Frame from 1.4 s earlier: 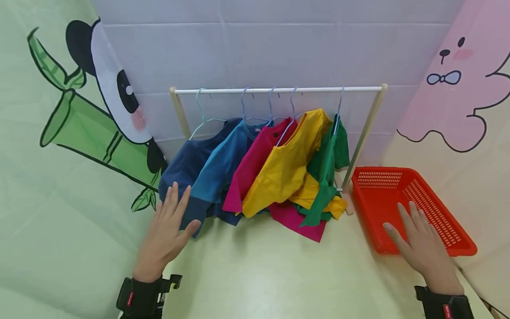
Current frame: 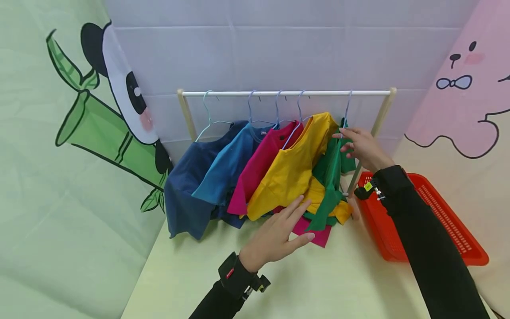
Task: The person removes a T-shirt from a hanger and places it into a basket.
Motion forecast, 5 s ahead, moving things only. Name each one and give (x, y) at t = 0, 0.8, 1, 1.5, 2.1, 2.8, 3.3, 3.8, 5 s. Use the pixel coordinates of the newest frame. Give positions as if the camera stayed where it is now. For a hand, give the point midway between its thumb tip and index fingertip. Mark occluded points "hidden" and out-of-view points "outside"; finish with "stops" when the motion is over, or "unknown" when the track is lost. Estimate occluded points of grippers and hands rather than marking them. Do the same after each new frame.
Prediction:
green T-shirt: (331, 177) (338, 176) (336, 186) (331, 217) (328, 232) (331, 234) (329, 234) (324, 236) (321, 234)
light blue wire hanger: (345, 126) (348, 114) (346, 117) (335, 151) (325, 170) (340, 187) (348, 198) (356, 208) (361, 176)
left hand: (305, 216) (302, 222) (301, 218) (301, 209) (309, 227) (310, 261) (308, 276) (301, 261) (298, 275)
right hand: (332, 129) (341, 109) (340, 112) (326, 152) (313, 174) (333, 163) (340, 161) (342, 166) (350, 139)

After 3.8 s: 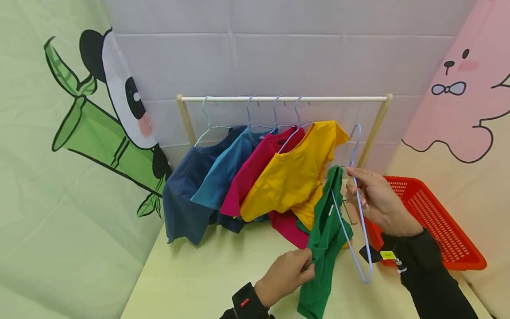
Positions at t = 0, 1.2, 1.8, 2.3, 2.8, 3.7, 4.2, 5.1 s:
green T-shirt: (324, 241) (320, 238) (319, 243) (319, 247) (319, 249) (319, 262) (316, 263) (311, 266)
light blue wire hanger: (355, 213) (360, 181) (353, 150) (346, 150) (333, 145) stops
left hand: (301, 266) (298, 279) (298, 303) (295, 311) (300, 308) (300, 313) (303, 285) (298, 286)
right hand: (341, 171) (348, 144) (342, 122) (337, 135) unknown

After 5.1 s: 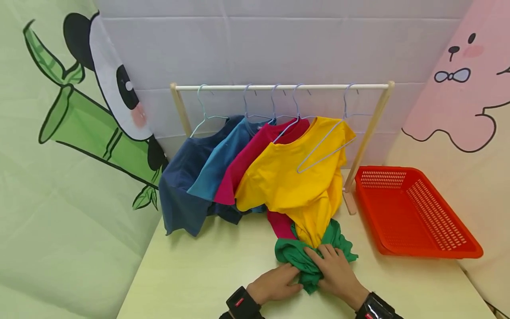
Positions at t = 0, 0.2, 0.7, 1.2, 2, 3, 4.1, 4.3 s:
green T-shirt: (309, 257) (312, 249) (351, 214) (360, 215) (337, 263) (365, 247) (413, 209) (405, 215)
left hand: (296, 277) (286, 272) (284, 275) (285, 274) (286, 275) stops
right hand: (304, 259) (313, 251) (358, 212) (376, 203) (319, 254) (358, 230) (426, 183) (412, 189)

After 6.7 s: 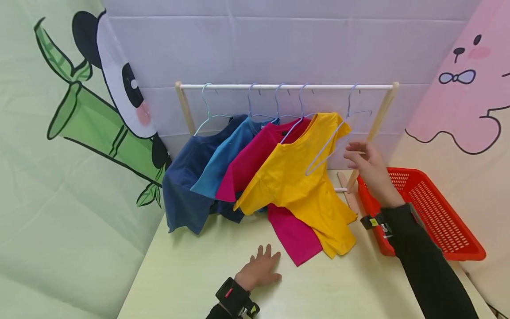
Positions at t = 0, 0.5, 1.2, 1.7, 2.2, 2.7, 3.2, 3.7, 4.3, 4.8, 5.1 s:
yellow T-shirt: (301, 180) (301, 180) (301, 188) (305, 215) (299, 227) (300, 229) (300, 229) (307, 231) (303, 232) (300, 230) (299, 232)
light blue wire hanger: (298, 124) (298, 125) (311, 109) (310, 133) (300, 160) (294, 179) (302, 177) (307, 184) (308, 192) (314, 203) (315, 218)
left hand: (274, 262) (274, 265) (270, 263) (256, 232) (265, 212) (276, 233) (279, 248) (282, 267) (279, 274) (273, 251) (278, 235)
right hand: (339, 149) (293, 128) (303, 106) (302, 126) (292, 157) (287, 170) (296, 164) (302, 160) (302, 162) (306, 167) (305, 181)

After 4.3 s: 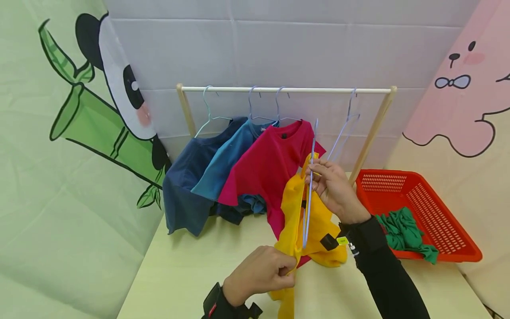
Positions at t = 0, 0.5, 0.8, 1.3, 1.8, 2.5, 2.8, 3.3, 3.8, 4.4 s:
yellow T-shirt: (303, 232) (300, 231) (299, 233) (299, 238) (301, 241) (307, 243) stops
light blue wire hanger: (308, 193) (314, 204) (315, 218) (324, 231) (327, 231) (311, 149) (301, 186) (321, 186) (309, 152) (306, 138)
left hand: (280, 274) (274, 252) (278, 236) (284, 247) (284, 255) (286, 272) (285, 272) (289, 264) (285, 258) (274, 255)
right hand: (303, 163) (306, 168) (305, 181) (308, 189) (312, 184) (306, 128) (294, 150) (314, 151) (308, 121) (304, 117)

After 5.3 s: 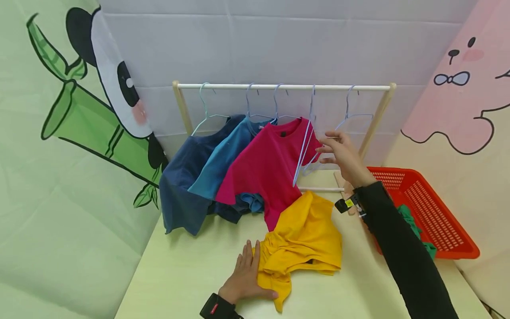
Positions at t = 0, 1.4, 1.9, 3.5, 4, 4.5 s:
yellow T-shirt: (303, 243) (295, 250) (330, 216) hidden hidden (387, 206)
left hand: (262, 263) (261, 268) (260, 269) (261, 271) (262, 270) (249, 233)
right hand: (315, 137) (289, 238) (342, 195) unknown

